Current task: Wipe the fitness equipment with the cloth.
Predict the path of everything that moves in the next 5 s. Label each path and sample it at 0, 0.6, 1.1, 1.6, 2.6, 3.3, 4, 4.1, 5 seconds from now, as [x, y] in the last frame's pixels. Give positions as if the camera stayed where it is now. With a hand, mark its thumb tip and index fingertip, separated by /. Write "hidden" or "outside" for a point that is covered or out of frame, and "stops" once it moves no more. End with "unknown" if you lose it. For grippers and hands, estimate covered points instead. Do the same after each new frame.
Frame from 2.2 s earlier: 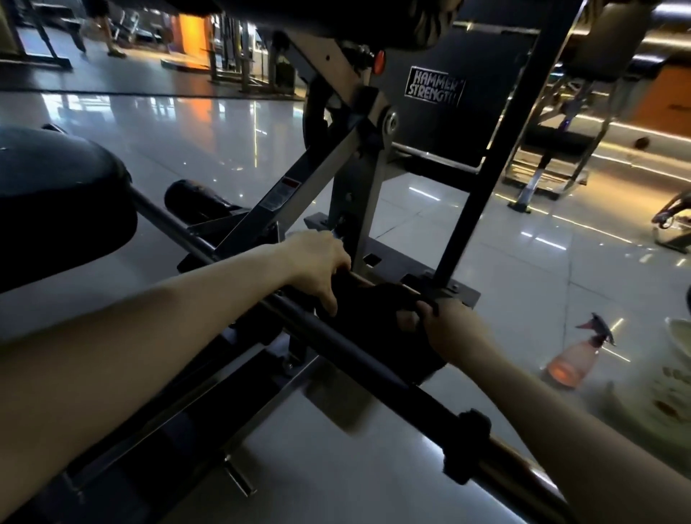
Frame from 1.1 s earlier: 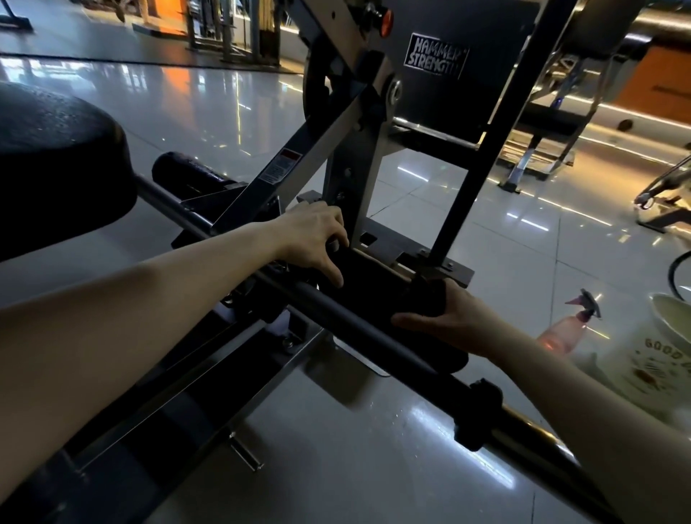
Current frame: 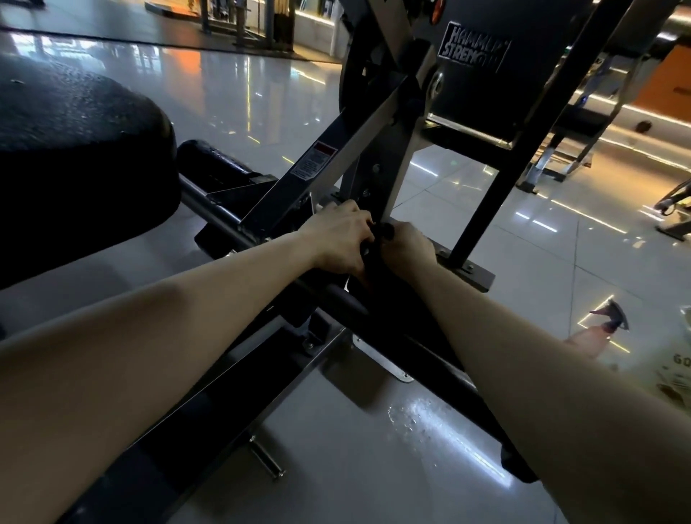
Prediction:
dark cleaning cloth: [376, 243] [459, 312] [485, 331] [380, 238] [473, 310] [479, 304] [467, 291] [476, 294] [455, 284]
left hand: [378, 279]/[367, 251] [379, 293]/[378, 248] [375, 290]/[378, 248] [373, 283]/[360, 258] [374, 289]/[378, 248] [378, 293]/[378, 251] [378, 291]/[377, 251] [377, 292]/[377, 251] [368, 297]/[391, 247]
right hand: [378, 240]/[378, 243] [446, 349]/[455, 290] [464, 303]/[464, 326] [379, 242]/[381, 241] [454, 338]/[456, 313] [462, 286]/[468, 307] [455, 281]/[451, 288] [473, 293]/[470, 302] [456, 280]/[460, 296]

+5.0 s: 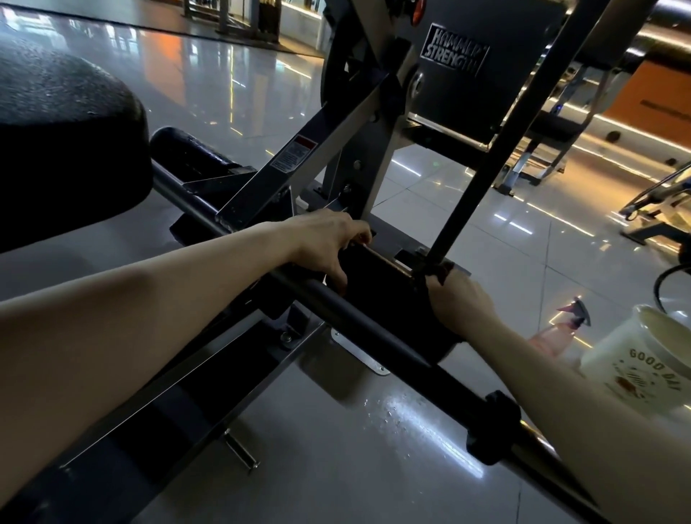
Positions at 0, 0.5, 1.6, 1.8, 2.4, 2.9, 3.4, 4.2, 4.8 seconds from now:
dark cleaning cloth: [430, 279] [390, 261] [445, 303] [445, 303] [458, 335] [353, 239] [437, 297] [399, 258] [420, 294]
left hand: [346, 290]/[369, 242] [350, 288]/[362, 245] [348, 288]/[362, 240] [349, 289]/[365, 241] [355, 272]/[362, 240] [354, 267]/[350, 237] [352, 278]/[357, 247] [365, 270]/[361, 245] [357, 283]/[358, 244]
right hand: [431, 274]/[435, 290] [398, 265]/[392, 252] [417, 332]/[428, 293] [421, 326]/[424, 300] [442, 292]/[440, 315] [355, 225]/[357, 234] [409, 338]/[420, 293] [394, 251]/[403, 264] [403, 335]/[420, 277]

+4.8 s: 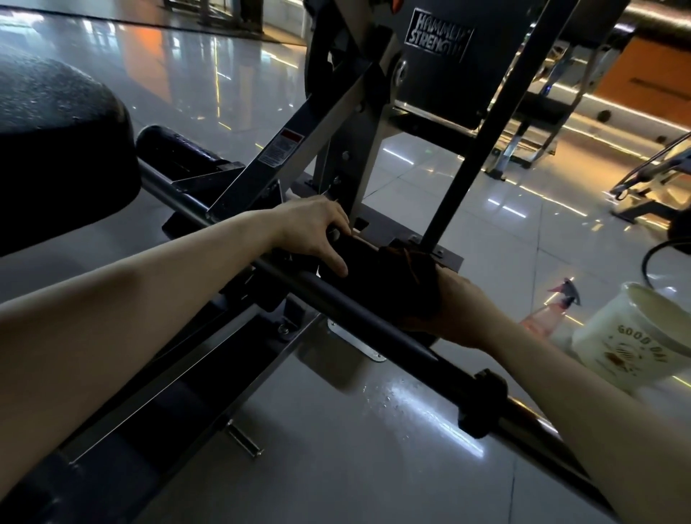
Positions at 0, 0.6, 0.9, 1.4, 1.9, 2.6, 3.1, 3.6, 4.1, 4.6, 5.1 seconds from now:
dark cleaning cloth: [410, 281] [453, 313] [351, 240] [422, 282] [443, 303] [365, 239] [426, 282] [438, 288] [382, 249] [432, 290] [458, 317]
left hand: [349, 274]/[349, 235] [349, 274]/[350, 234] [347, 273]/[343, 234] [350, 273]/[352, 232] [349, 269]/[354, 227] [352, 257]/[347, 218] [343, 274]/[348, 236] [356, 257]/[351, 233] [353, 260]/[349, 228] [343, 282]/[353, 238] [363, 250]/[353, 234]
right hand: [395, 322]/[410, 264] [414, 281]/[433, 303] [349, 226]/[356, 235] [431, 290]/[434, 295] [424, 288]/[421, 298] [369, 249]/[371, 242] [404, 311]/[413, 285] [421, 267]/[432, 286] [389, 266]/[395, 257] [407, 319]/[422, 280] [426, 279]/[425, 306]

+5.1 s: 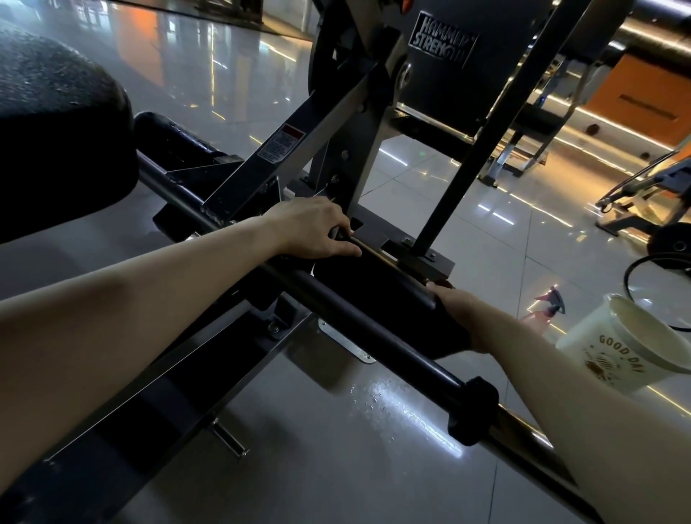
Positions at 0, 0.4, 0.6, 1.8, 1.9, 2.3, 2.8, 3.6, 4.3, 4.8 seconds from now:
dark cleaning cloth: [451, 322] [344, 233] [384, 264] [384, 257] [350, 243] [425, 301] [445, 314] [401, 286] [402, 260] [399, 285]
left hand: [360, 251]/[350, 234] [342, 276]/[335, 240] [339, 284]/[345, 235] [348, 286]/[355, 236] [344, 279]/[341, 235] [348, 282]/[346, 237] [341, 287]/[355, 236] [352, 277]/[358, 240] [390, 265]/[358, 241] [393, 263]/[366, 238]
right hand: [421, 283]/[419, 310] [332, 234]/[347, 225] [392, 274]/[397, 266] [384, 262]/[392, 260] [346, 261]/[367, 236] [419, 313]/[419, 294] [416, 294]/[415, 306] [416, 311]/[417, 260] [401, 276]/[396, 282] [393, 306]/[399, 290]

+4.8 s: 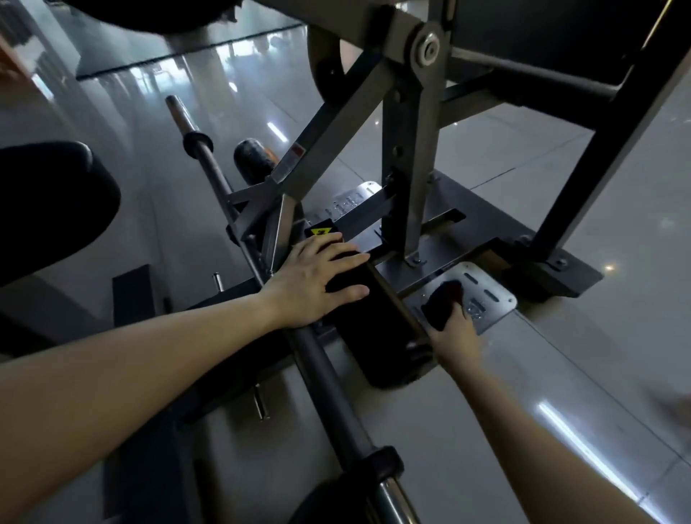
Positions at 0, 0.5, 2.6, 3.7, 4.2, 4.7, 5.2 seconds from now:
dark cleaning cloth: [442, 303] [422, 294] [443, 318] [461, 299] [466, 287] [441, 405] [374, 260]
left hand: [364, 286]/[366, 253] [375, 279]/[375, 258] [378, 274]/[374, 260] [377, 275]/[374, 258] [378, 274]/[373, 260] [379, 276]/[371, 262] [367, 295]/[352, 225]
right hand: [423, 326]/[444, 308] [402, 325]/[409, 304] [450, 362]/[438, 331] [411, 319]/[415, 314] [460, 298]/[467, 286] [435, 365]/[433, 383] [374, 230]/[371, 253]

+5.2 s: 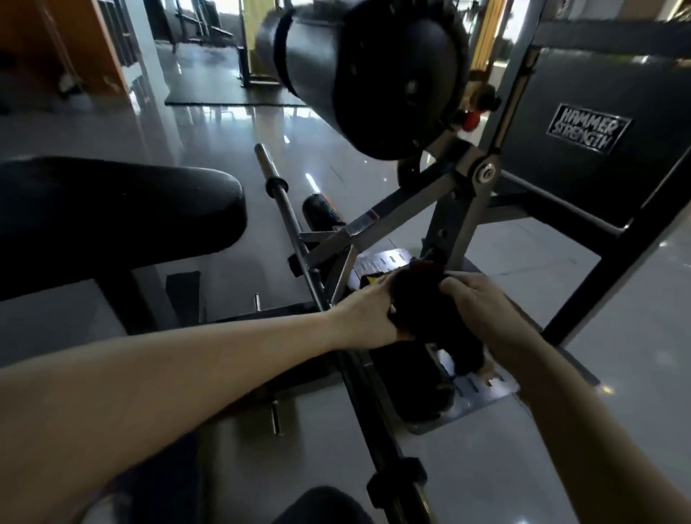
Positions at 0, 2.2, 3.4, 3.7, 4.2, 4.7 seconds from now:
dark cleaning cloth: [432, 308] outside [182, 180] [50, 155] [173, 176] [52, 158]
left hand: [420, 333]/[415, 279] [24, 153]/[35, 173] [26, 146]/[35, 177] [33, 157]/[40, 177] [20, 146]/[41, 178] [26, 149]/[46, 174]
right hand: [438, 286]/[430, 302] outside/[2, 184] [182, 180]/[211, 191] [22, 153]/[64, 165] [175, 181]/[197, 185] outside/[17, 160]

